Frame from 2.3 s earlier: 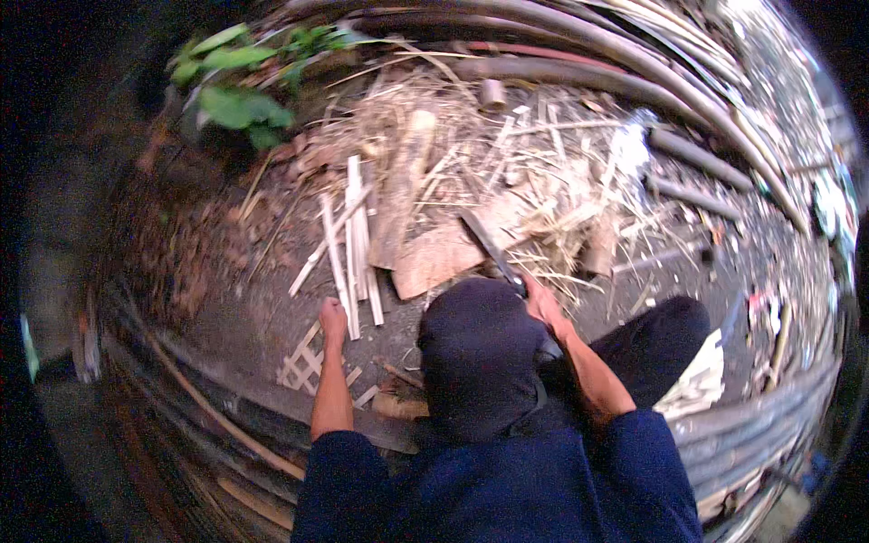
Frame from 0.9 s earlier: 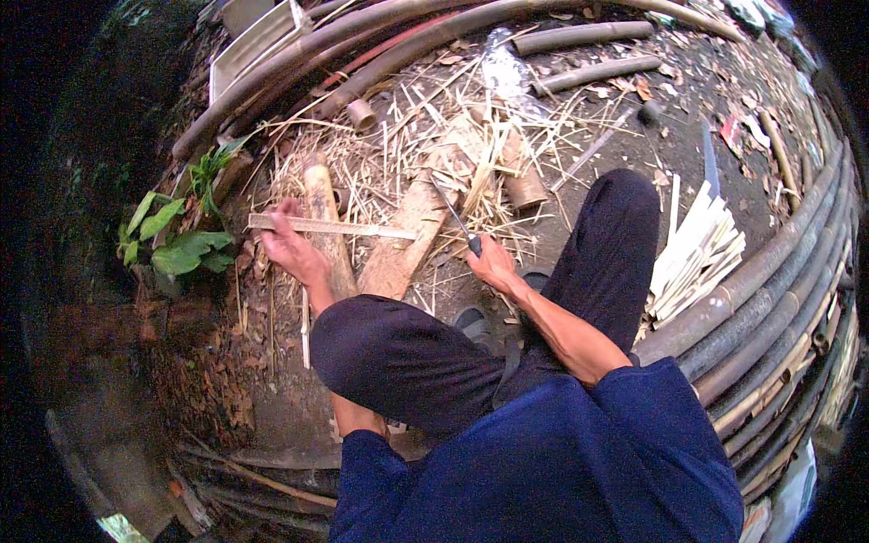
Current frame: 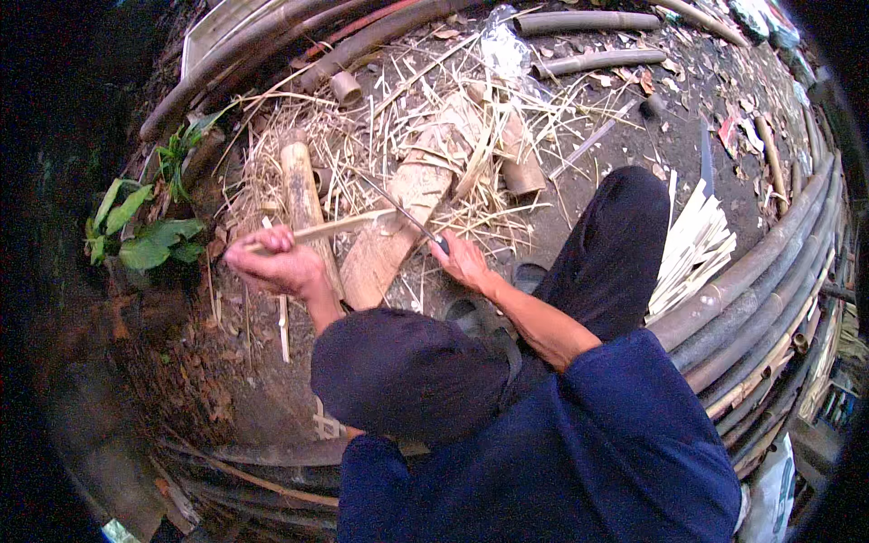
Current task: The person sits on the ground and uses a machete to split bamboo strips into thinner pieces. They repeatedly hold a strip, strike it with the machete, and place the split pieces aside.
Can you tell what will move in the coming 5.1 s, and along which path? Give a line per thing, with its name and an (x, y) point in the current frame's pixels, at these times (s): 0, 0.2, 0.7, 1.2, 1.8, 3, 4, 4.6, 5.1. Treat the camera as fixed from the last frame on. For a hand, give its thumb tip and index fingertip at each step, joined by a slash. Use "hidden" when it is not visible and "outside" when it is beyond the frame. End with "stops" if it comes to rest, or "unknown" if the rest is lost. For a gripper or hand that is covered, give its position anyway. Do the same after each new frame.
black-handled machete: (410, 219) (392, 231) (330, 237) (364, 242) (376, 217) (428, 206) (335, 240) (399, 132) (393, 242)
flat bamboo strip: (323, 229) (332, 235) (331, 236) (328, 233) (323, 219) (328, 211) (331, 208) (286, 227) (320, 237)
left hand: (225, 253)/(258, 242) (229, 256)/(258, 245) (236, 261)/(267, 256) (240, 255)/(266, 258) (220, 254)/(252, 230) (257, 236)/(277, 196) (357, 268)/(353, 249) (314, 224)/(307, 217) (220, 256)/(236, 255)
right hand: (431, 248)/(443, 242) (427, 257)/(440, 251) (372, 269)/(380, 260) (378, 261)/(391, 253) (407, 249)/(416, 243) (444, 232)/(453, 233) (404, 227)/(400, 209) (437, 182)/(441, 157) (410, 265)/(406, 241)

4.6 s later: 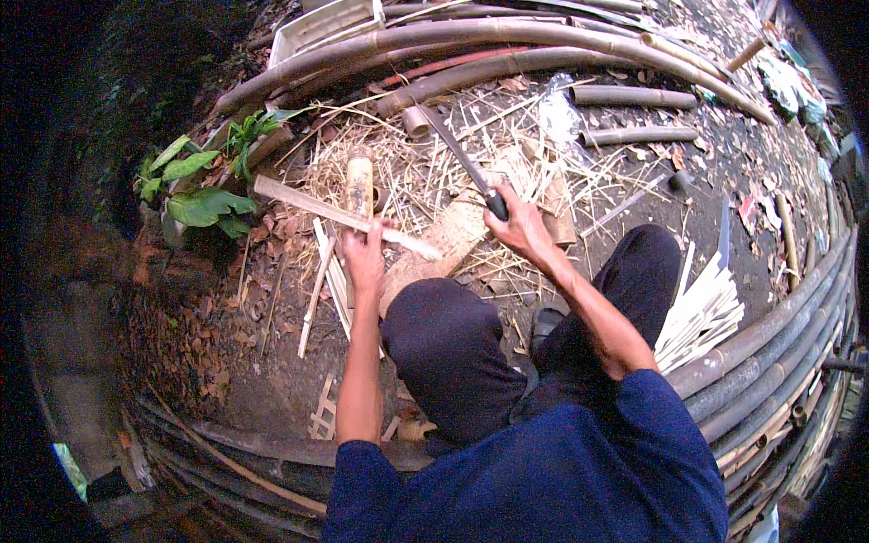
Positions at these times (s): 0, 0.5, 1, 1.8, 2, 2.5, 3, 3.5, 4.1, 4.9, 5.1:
black-handled machete: (466, 163) (441, 255) (426, 241) (446, 252) (463, 243) (414, 244) (463, 234) (423, 199) (382, 244) (477, 196) (470, 235)
flat bamboo strip: (348, 219) (382, 232) (400, 233) (409, 228) (414, 230) (408, 239) (415, 234) (368, 229) (390, 281) (357, 240) (380, 225)
left hand: (374, 223)/(368, 216) (288, 220)/(302, 225) (311, 233)/(331, 243) (321, 232)/(345, 241) (324, 236)/(346, 246) (300, 253)/(331, 264) (310, 244)/(339, 259) (369, 227)/(375, 217) (397, 293)/(398, 273) (367, 234)/(355, 227) (300, 244)/(305, 236)
right hand: (489, 212)/(495, 193) (452, 277)/(453, 257) (448, 275)/(462, 271) (453, 273)/(460, 274) (475, 267)/(487, 267) (435, 277)/(448, 274) (478, 261)/(491, 261) (468, 240)/(469, 216) (446, 244)/(445, 231) (486, 235)/(497, 218) (483, 270)/(488, 252)

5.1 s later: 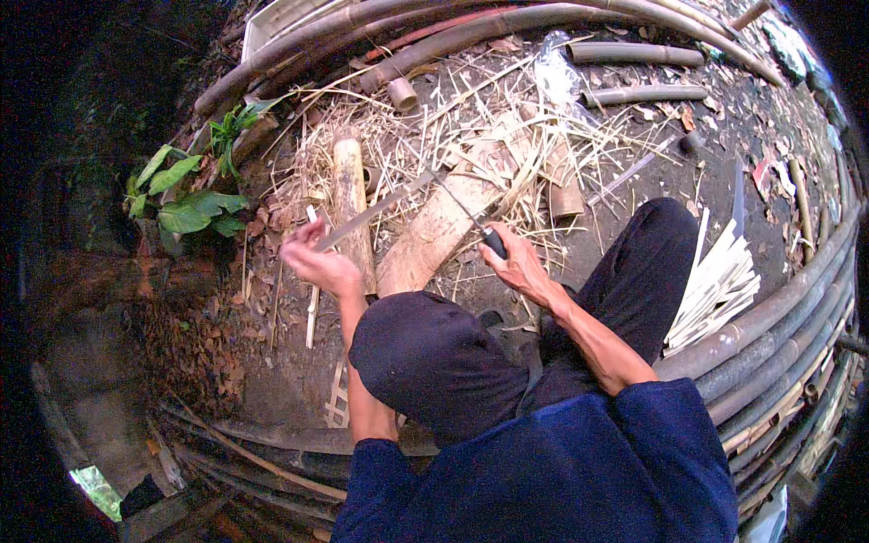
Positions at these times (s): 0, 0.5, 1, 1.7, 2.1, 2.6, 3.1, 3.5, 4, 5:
black-handled machete: (467, 213) (464, 228) (460, 219) (469, 210) (467, 216) (474, 216) (470, 207) (471, 219) (459, 222) (436, 235)
flat bamboo strip: (369, 213) (368, 230) (391, 230) (384, 226) (384, 226) (382, 228) (356, 211) (371, 222) (388, 224) (389, 234)
left hand: (287, 245)/(293, 234) (260, 249)/(277, 239) (301, 252)/(334, 258) (291, 241)/(323, 242) (287, 241)/(317, 243) (290, 242)/(318, 245) (323, 199)/(331, 182) (329, 216)/(335, 209) (315, 240)/(338, 239) (311, 249)/(328, 251)
right hand: (483, 251)/(487, 230) (474, 260)/(483, 250) (459, 244)/(466, 243) (479, 234)/(487, 234) (478, 234)/(487, 235) (485, 239)/(493, 234) (487, 238)/(494, 239) (483, 248)/(491, 243) (465, 235)/(472, 234) (458, 248)/(466, 248)

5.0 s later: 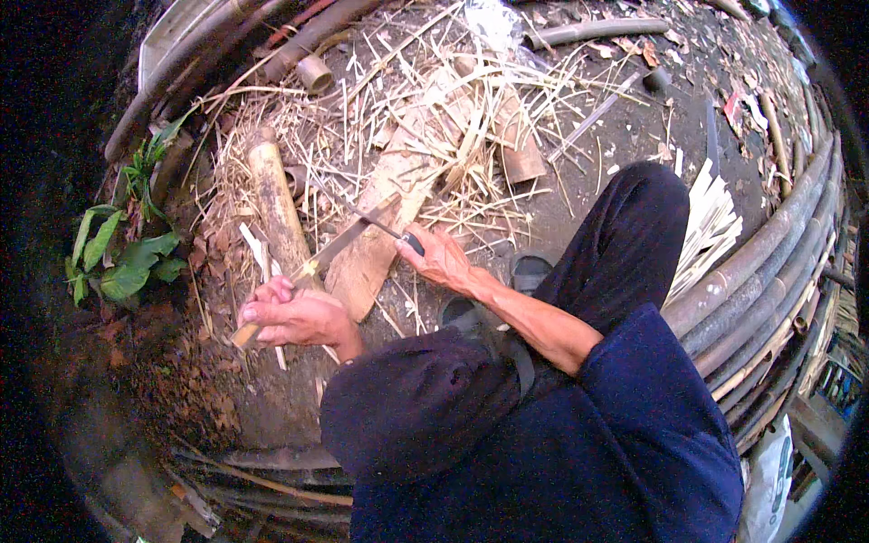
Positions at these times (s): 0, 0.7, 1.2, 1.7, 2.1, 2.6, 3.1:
black-handled machete: (383, 227) (421, 198) (394, 200) (421, 148) (378, 173) (328, 195) (322, 199)
flat bamboo strip: (323, 258) (320, 258) (386, 239) (299, 209) (341, 221) (359, 196) (359, 204)
left hand: (241, 307)/(261, 298) (242, 337)/(256, 284) (366, 266)/(370, 250) (316, 186)/(307, 175) (296, 221)/(341, 188) (341, 208)/(380, 204) (339, 211)/(379, 210)
right hand: (410, 237)/(419, 233) (438, 223)/(446, 223) (417, 228)/(430, 228) (455, 205)/(460, 202) (465, 259)/(443, 206) (437, 281)/(410, 227) (430, 293)/(406, 236)

